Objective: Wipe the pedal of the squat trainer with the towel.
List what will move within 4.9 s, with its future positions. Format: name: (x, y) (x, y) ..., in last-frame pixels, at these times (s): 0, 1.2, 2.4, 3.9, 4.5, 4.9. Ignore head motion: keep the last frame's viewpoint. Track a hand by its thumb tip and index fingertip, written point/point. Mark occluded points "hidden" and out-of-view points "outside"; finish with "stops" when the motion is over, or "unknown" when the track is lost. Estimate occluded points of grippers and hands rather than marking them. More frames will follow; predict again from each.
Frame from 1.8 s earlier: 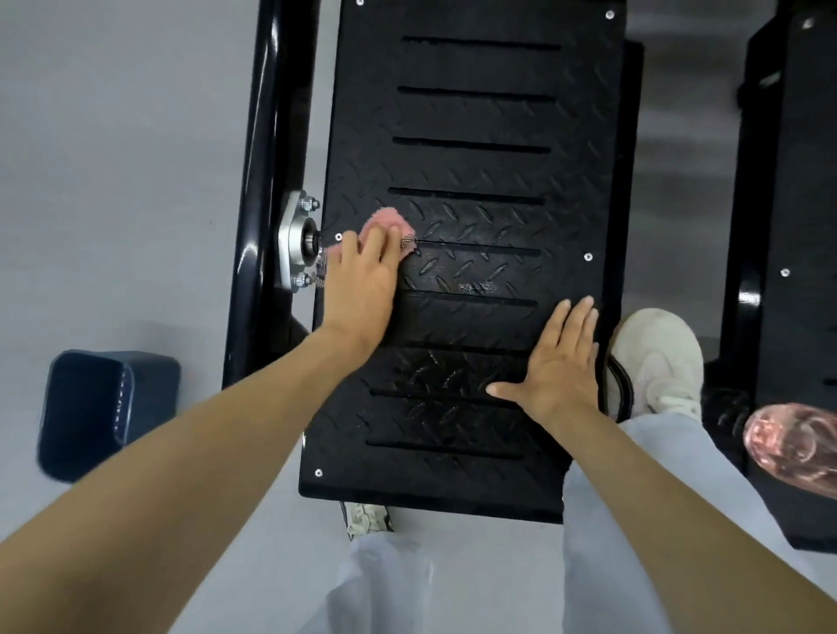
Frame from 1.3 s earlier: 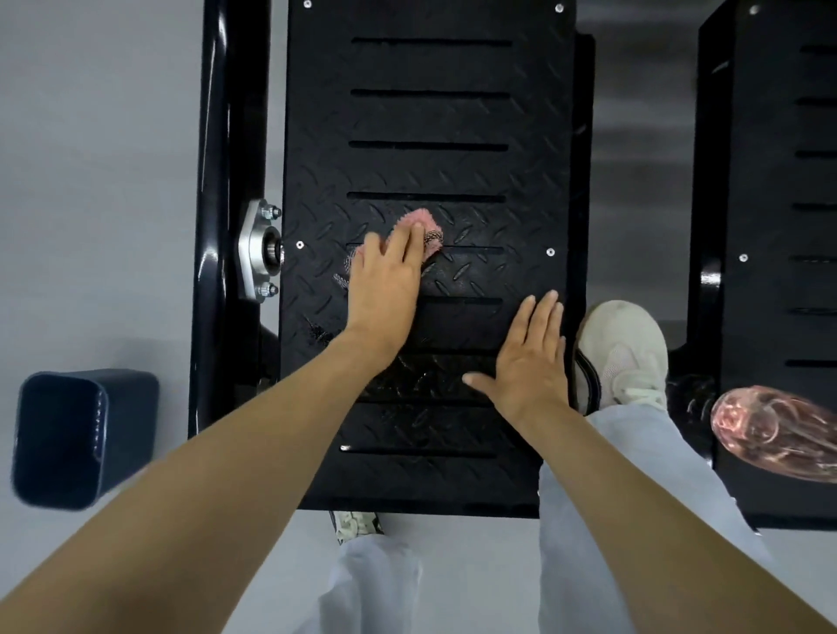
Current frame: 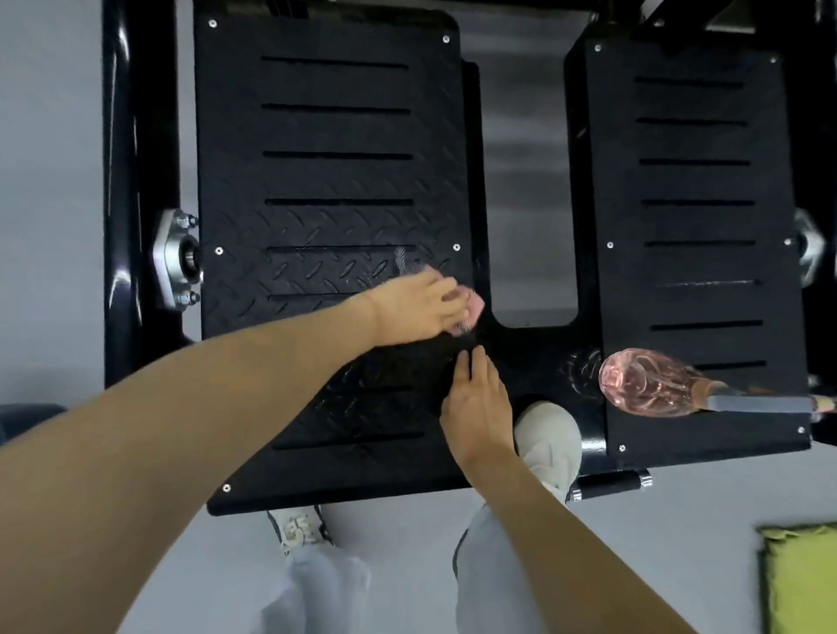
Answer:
pink towel with checkered trim: (458, 303) (293, 285) (241, 342) (346, 310) (434, 285) (439, 302)
left hand: (422, 307)/(463, 299) (284, 341)/(299, 272) (254, 399)/(247, 333) (327, 357)/(347, 296) (409, 331)/(448, 280) (410, 330)/(453, 287)
right hand: (451, 391)/(469, 345) (433, 397)/(464, 342) (400, 419)/(421, 349) (441, 423)/(459, 368) (481, 415)/(481, 390) (485, 432)/(486, 383)

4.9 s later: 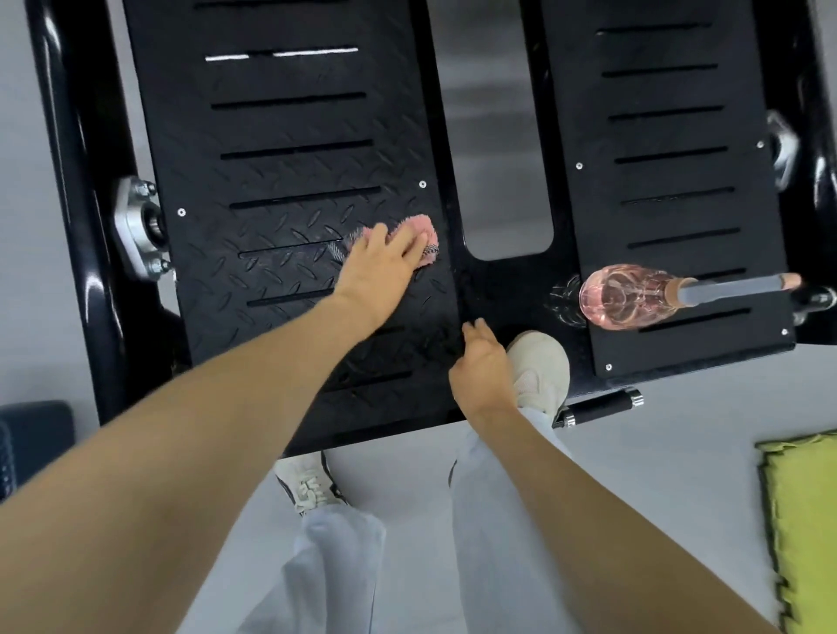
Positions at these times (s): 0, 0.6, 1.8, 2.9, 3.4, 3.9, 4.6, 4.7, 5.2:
pink towel with checkered trim: (411, 241) (411, 314) (285, 359) (265, 406) (239, 428) (299, 410) (429, 383) (478, 394) (366, 435)
left hand: (385, 272)/(422, 223) (401, 348)/(427, 299) (306, 405)/(286, 345) (294, 446)/(273, 392) (273, 469)/(234, 418) (321, 459)/(302, 404) (444, 426)/(435, 369) (478, 449)/(484, 391) (360, 499)/(373, 444)
right hand: (469, 363)/(467, 317) (469, 375)/(473, 308) (432, 388)/(451, 325) (426, 389)/(452, 325) (426, 395)/(452, 327) (448, 406)/(472, 333) (504, 426)/(520, 367) (520, 418)/(519, 364) (487, 433)/(464, 376)

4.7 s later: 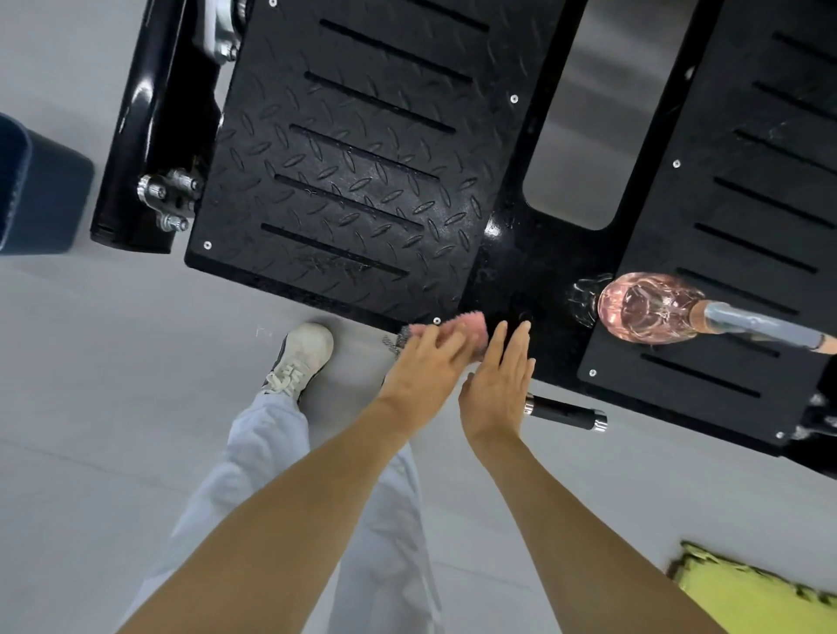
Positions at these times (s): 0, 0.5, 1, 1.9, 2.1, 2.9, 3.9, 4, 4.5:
pink towel with checkered trim: (458, 332) (337, 313) (188, 267) (223, 224) (256, 237) (376, 266) (307, 196) (359, 214) (340, 208)
left hand: (431, 380)/(465, 332) (303, 364)/(339, 324) (143, 321)/(186, 270) (204, 251)/(224, 209) (240, 274)/(256, 226) (364, 300)/(405, 273) (297, 230)/(311, 184) (347, 246)/(368, 201) (310, 232)/(365, 189)
right hand: (484, 372)/(511, 322) (447, 367)/(455, 302) (373, 347)/(377, 277) (329, 309)/(346, 258) (355, 316)/(375, 267) (438, 344)/(457, 296) (417, 310)/(444, 254) stops

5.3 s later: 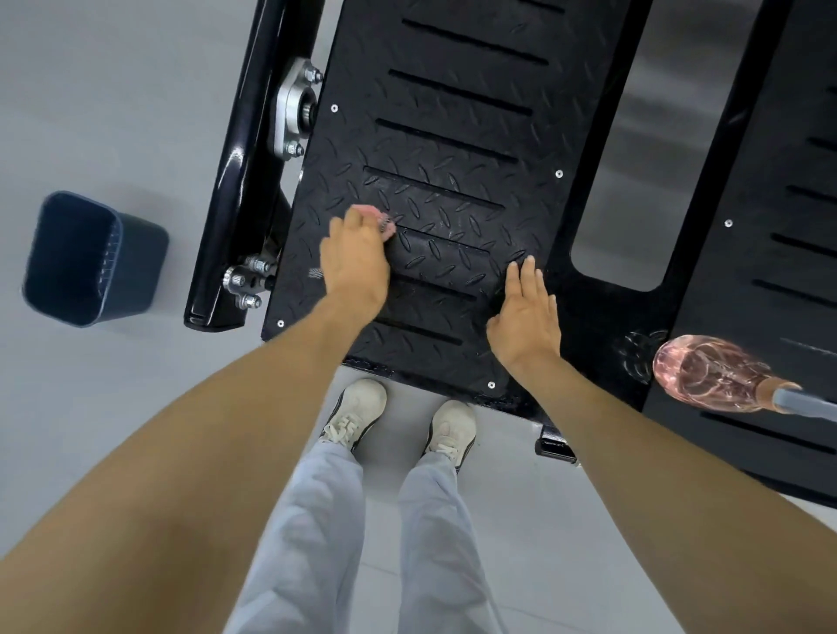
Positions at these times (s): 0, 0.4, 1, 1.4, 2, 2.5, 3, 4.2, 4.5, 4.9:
pink towel with checkered trim: (373, 221) (489, 258) (361, 220) (371, 168) (471, 203) (368, 159) (463, 142) (403, 70) (512, 107) (497, 106)
left hand: (360, 252)/(361, 216) (473, 293)/(498, 246) (331, 235)/(356, 206) (364, 200)/(365, 161) (449, 220)/(485, 185) (356, 171)/(377, 161) (436, 159)/(465, 136) (383, 86)/(394, 62) (493, 136)/(514, 94) (465, 129)/(510, 83)
right hand: (498, 316)/(520, 257) (515, 324)/(518, 259) (512, 327)/(519, 258) (513, 264)/(538, 207) (510, 251)/(532, 199) (508, 221)/(534, 172) (528, 219)/(537, 162) (510, 180)/(576, 97) (507, 179)/(571, 101) (513, 169)/(576, 94)

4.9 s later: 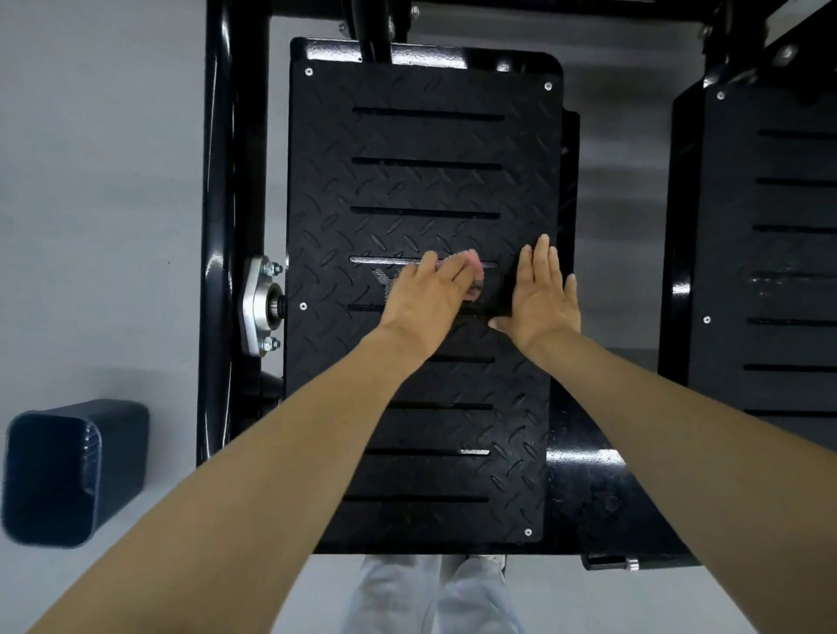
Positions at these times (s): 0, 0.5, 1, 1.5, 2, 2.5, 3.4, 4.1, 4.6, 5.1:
pink towel with checkered trim: (464, 272) (362, 241) (460, 219) (437, 221) (348, 140) (469, 167) (344, 103) (505, 120) (361, 92) (377, 40)
left hand: (438, 298)/(471, 249) (329, 246)/(353, 221) (440, 238)/(458, 203) (410, 238)/(443, 193) (338, 159)/(344, 136) (454, 186)/(462, 150) (340, 109)/(337, 96) (484, 152)/(513, 103) (360, 100)/(367, 92) (386, 89)/(391, 39)
right hand: (493, 320)/(535, 242) (487, 282)/(529, 188) (485, 282)/(539, 185) (491, 284)/(541, 184) (503, 277)/(540, 185) (500, 278)/(542, 186) (497, 280)/(542, 184) (495, 274)/(542, 180) stops

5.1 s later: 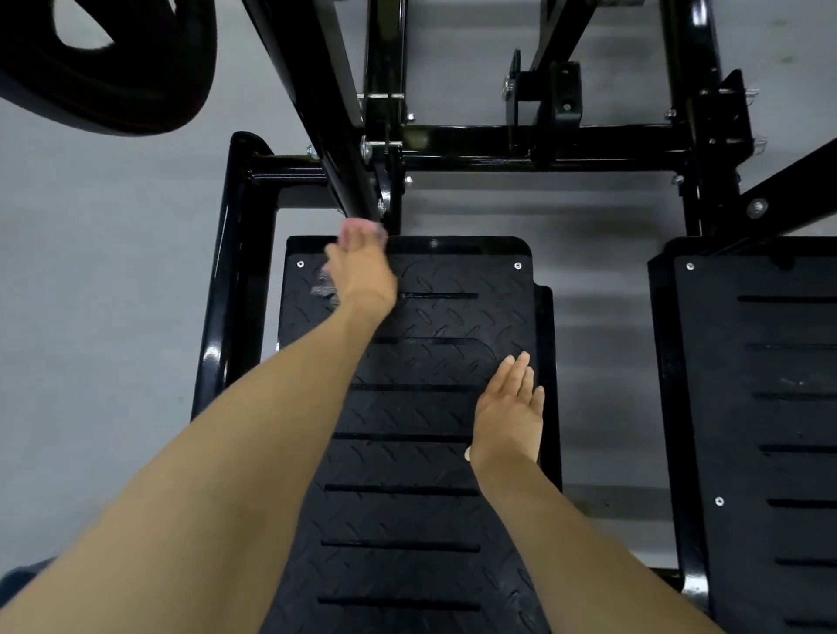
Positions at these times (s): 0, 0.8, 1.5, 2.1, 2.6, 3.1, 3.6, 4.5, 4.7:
pink towel with checkered trim: (358, 238) (530, 279) (548, 484) outside outside outside outside (275, 414) (281, 361)
left hand: (366, 276)/(372, 234) (513, 306)/(565, 274) (526, 513)/(578, 475) outside outside outside outside (276, 458)/(272, 400) (282, 401)/(284, 354)
right hand: (478, 444)/(517, 357) (470, 440)/(517, 352) outside/(621, 621) outside outside outside outside (330, 461)/(362, 379) (337, 448)/(373, 350)

